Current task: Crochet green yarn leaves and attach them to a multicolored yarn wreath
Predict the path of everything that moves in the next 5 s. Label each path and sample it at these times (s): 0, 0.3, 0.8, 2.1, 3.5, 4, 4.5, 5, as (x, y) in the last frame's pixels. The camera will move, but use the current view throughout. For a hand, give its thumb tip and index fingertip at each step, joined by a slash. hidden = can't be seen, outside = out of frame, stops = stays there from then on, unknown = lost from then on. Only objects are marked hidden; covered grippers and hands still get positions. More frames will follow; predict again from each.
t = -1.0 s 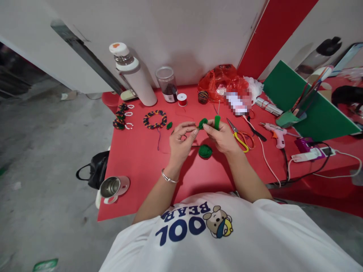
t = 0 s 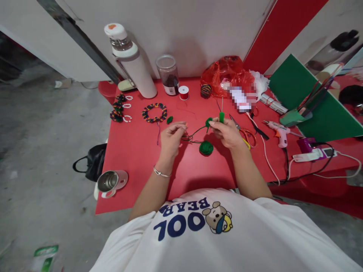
green-handled crochet hook: (222, 116) (220, 116) (216, 118) (209, 123) (210, 124) (205, 121) (200, 128) (200, 128)
green crocheted leaf with yarn tail: (209, 122) (208, 122) (205, 125) (199, 132) (201, 136) (194, 131) (194, 132) (196, 136)
left hand: (184, 126)/(185, 129) (181, 127)/(181, 126) (206, 129)/(202, 133) (199, 134)/(200, 129) (203, 136)/(200, 135) (197, 131)/(193, 129) (195, 130)/(192, 128) (198, 131)/(196, 133)
right hand: (208, 122)/(212, 126) (206, 121)/(212, 126) (204, 123)/(207, 129) (200, 128)/(202, 132) (203, 128)/(203, 132) (209, 124)/(204, 123) (193, 138)/(196, 133) (199, 132)/(198, 129)

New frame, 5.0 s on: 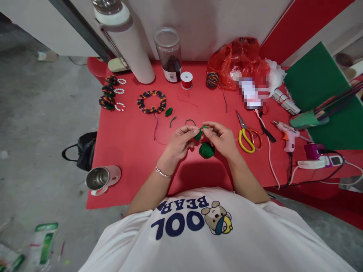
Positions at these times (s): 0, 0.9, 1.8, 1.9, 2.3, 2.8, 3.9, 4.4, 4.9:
green crocheted leaf with yarn tail: (199, 134) (200, 132) (186, 126) (181, 124) (177, 129) hidden hidden (181, 130) (167, 125)
left hand: (202, 131)/(198, 131) (203, 131)/(198, 131) (187, 120)/(183, 124) (180, 117)/(178, 122) (174, 123)/(172, 120) (197, 123)/(194, 127) (186, 128)/(187, 126) (186, 129)/(188, 130) (179, 120)/(177, 122)
right hand: (202, 130)/(201, 126) (204, 130)/(202, 130) (206, 129)/(204, 125) (208, 127)/(206, 124) (208, 126)/(207, 123) (202, 121)/(199, 118) (214, 116)/(212, 115) (247, 139)/(247, 131) (247, 139)/(250, 130)

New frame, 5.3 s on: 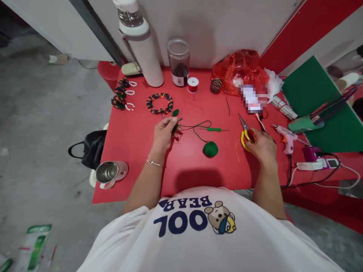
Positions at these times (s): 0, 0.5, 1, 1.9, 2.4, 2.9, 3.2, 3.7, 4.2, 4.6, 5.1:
green crocheted leaf with yarn tail: (175, 128) hidden hidden (172, 122) (176, 127) (179, 133) (181, 137) (182, 140) hidden hidden hidden
yellow and red handled scissors: (246, 132) (255, 131) (204, 149) (206, 145) (199, 143) (197, 146) (197, 144) (197, 144) (199, 144) (201, 142) (241, 127)
left hand: (178, 118)/(178, 121) (185, 127)/(187, 125) (184, 131)/(185, 130) (181, 120)/(183, 118) (185, 121)/(186, 120) (184, 121)/(182, 116) (187, 124)/(186, 114) (188, 126)/(190, 120) (191, 125)/(191, 133) (196, 131)/(194, 139) (183, 124)/(183, 116)
right hand: (247, 141)/(250, 130) (246, 133)/(250, 124) (204, 147)/(197, 145) (209, 133)/(199, 141) (202, 130)/(193, 139) (197, 136)/(188, 143) (197, 136)/(189, 141) (197, 138)/(188, 143) (200, 138)/(190, 142) (208, 134)/(194, 143) (239, 131)/(244, 123)

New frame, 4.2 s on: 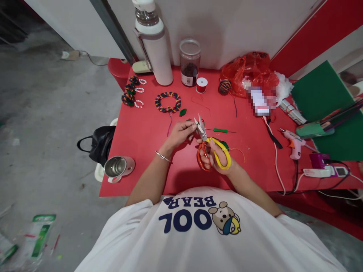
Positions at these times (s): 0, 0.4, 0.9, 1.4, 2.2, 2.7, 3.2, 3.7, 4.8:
ball of green yarn: (224, 146) (224, 146) (224, 146) (224, 135) (233, 106) stops
yellow and red handled scissors: (209, 144) (212, 142) (248, 130) stops
orange thread scrap: (242, 153) (242, 153) (242, 153) (241, 138) (240, 122) stops
left hand: (199, 125)/(198, 133) (205, 131)/(201, 139) (191, 123)/(191, 116) (192, 123)/(192, 123) (192, 125)/(192, 124) (201, 127)/(196, 129) (201, 128)/(197, 130) (197, 126)/(194, 128) (200, 129)/(196, 131)
right hand: (209, 138)/(198, 142) (217, 135)/(202, 143) (246, 133)/(251, 126) (220, 140)/(217, 126) (234, 133)/(231, 133) (222, 151)/(222, 152) (227, 150)/(223, 151) (206, 125)/(207, 125) (198, 128)/(198, 132)

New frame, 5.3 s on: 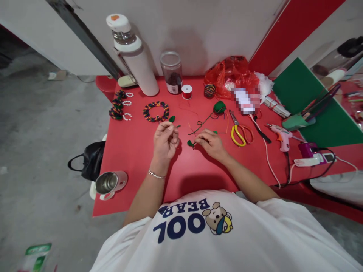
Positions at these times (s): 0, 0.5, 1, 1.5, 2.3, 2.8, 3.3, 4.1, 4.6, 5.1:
green crocheted leaf with yarn tail: (191, 144) (207, 141) hidden hidden hidden hidden hidden hidden hidden (197, 137)
yellow and red handled scissors: (239, 130) (239, 130) (239, 130) (239, 130) (250, 135) (209, 150) (209, 150) (211, 150) (212, 150) (217, 146)
left hand: (175, 124)/(172, 126) (211, 140)/(205, 142) (206, 139)/(201, 140) (207, 139)/(202, 141) (198, 136)/(196, 138) (195, 135)/(194, 138) (197, 136)/(195, 139) stops
right hand: (195, 138)/(194, 144) (216, 133)/(213, 136) (277, 144)/(282, 145) (279, 146)/(290, 140) (245, 137)/(256, 128) (202, 154)/(207, 138) (201, 154)/(204, 141) (203, 156)/(207, 141) (204, 156)/(207, 141) (207, 152)/(210, 139)

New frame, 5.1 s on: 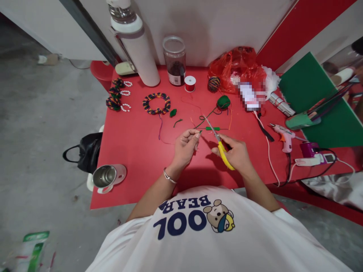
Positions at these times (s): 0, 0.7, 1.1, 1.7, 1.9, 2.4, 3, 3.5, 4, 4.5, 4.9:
yellow and red handled scissors: (220, 143) (221, 143) (222, 143) (218, 144) (218, 145) (217, 147) (218, 146) (216, 146) (217, 146) (244, 135) (249, 141)
right hand: (209, 149)/(213, 135) (209, 149)/(214, 134) (210, 149)/(216, 133) (209, 150)/(214, 137) (208, 154)/(213, 134) (209, 153)/(213, 137) (208, 154)/(213, 135) (206, 155)/(211, 138) (207, 152)/(211, 139) (245, 141)/(250, 135) (199, 132)/(195, 128)

